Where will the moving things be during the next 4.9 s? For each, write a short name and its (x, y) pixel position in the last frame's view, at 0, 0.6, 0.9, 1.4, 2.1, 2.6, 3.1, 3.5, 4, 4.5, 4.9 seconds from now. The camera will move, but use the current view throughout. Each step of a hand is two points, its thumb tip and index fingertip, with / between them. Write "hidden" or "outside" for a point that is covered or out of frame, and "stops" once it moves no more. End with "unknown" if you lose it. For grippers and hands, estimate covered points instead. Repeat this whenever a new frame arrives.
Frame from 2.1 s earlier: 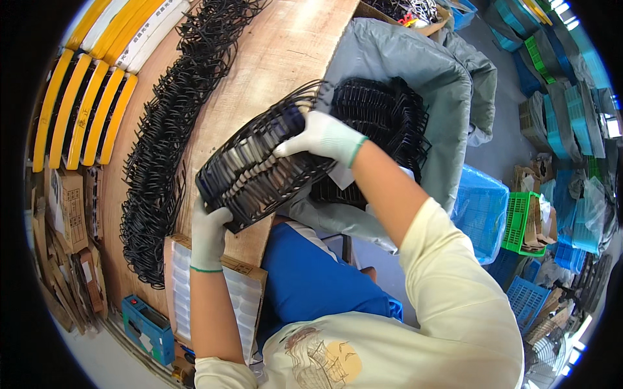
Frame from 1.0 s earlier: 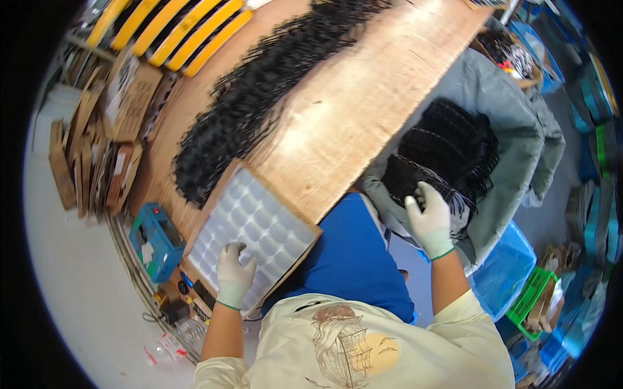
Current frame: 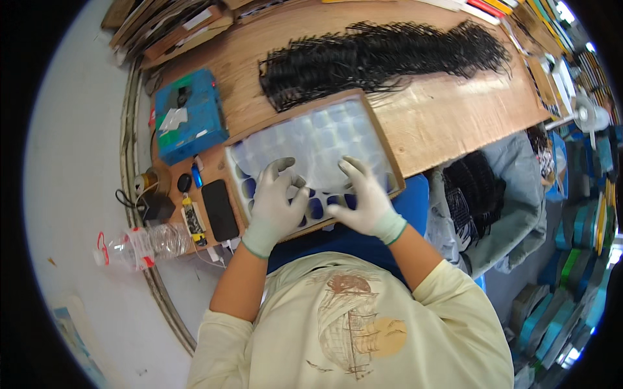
thin white translucent cover sheet: (311, 154) (470, 223) (469, 227) (466, 235) stops
small bunch of black eyeglass frames: hidden hidden hidden hidden hidden (293, 133) (299, 155) (304, 148) (313, 137) (303, 144) (302, 145)
left hand: (305, 193)/(300, 187) (328, 211)/(323, 201) (345, 206)/(339, 197) (270, 98)/(259, 92) (272, 91)/(260, 91) (287, 140)/(292, 131) (299, 145)/(306, 142) (314, 140)/(316, 137) (300, 137)/(306, 129) (293, 148)/(304, 134) (304, 141)/(304, 137)
right hand: (339, 199)/(340, 169) (460, 232)/(474, 236) (447, 241)/(448, 243) (406, 159)/(404, 152) (348, 90)/(345, 63) (314, 145)/(316, 139) (305, 191)/(314, 178) (312, 185)/(319, 172) (354, 129)/(342, 135) (329, 155)/(330, 154) (324, 171)/(322, 159)

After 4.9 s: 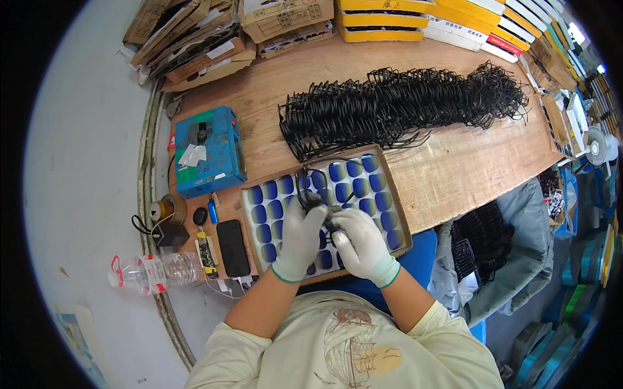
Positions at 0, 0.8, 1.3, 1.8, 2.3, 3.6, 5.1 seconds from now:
long row of black eyeglass frames: (397, 105) (402, 112) (407, 106) (401, 118) (401, 121) (383, 114) (376, 126)
left hand: (321, 202)/(322, 197) (293, 113)/(279, 119) (298, 114)/(289, 119) (289, 128)/(281, 121) (282, 131)/(277, 124) (275, 143)/(254, 139) (281, 121)/(253, 123)
right hand: (338, 234)/(337, 221) (393, 216)/(396, 216) (404, 209)/(404, 210) (477, 79)/(495, 67) (474, 102)/(489, 91) (390, 198)/(395, 197) (348, 84)/(364, 63)

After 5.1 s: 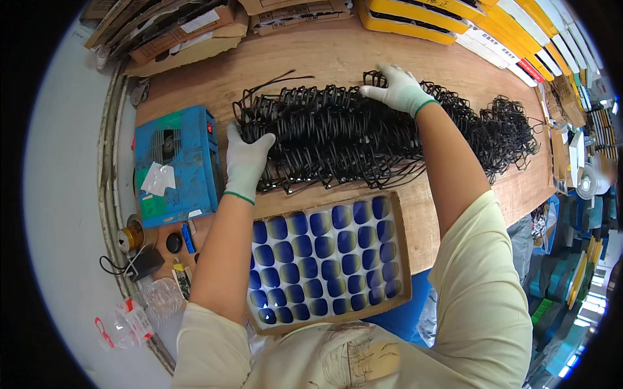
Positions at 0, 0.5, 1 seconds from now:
left hand: (271, 132)/(233, 127) (269, 156)/(244, 136) (254, 123)/(246, 130)
right hand: (363, 90)/(384, 63) (361, 125)/(375, 92) (341, 218)/(345, 201)

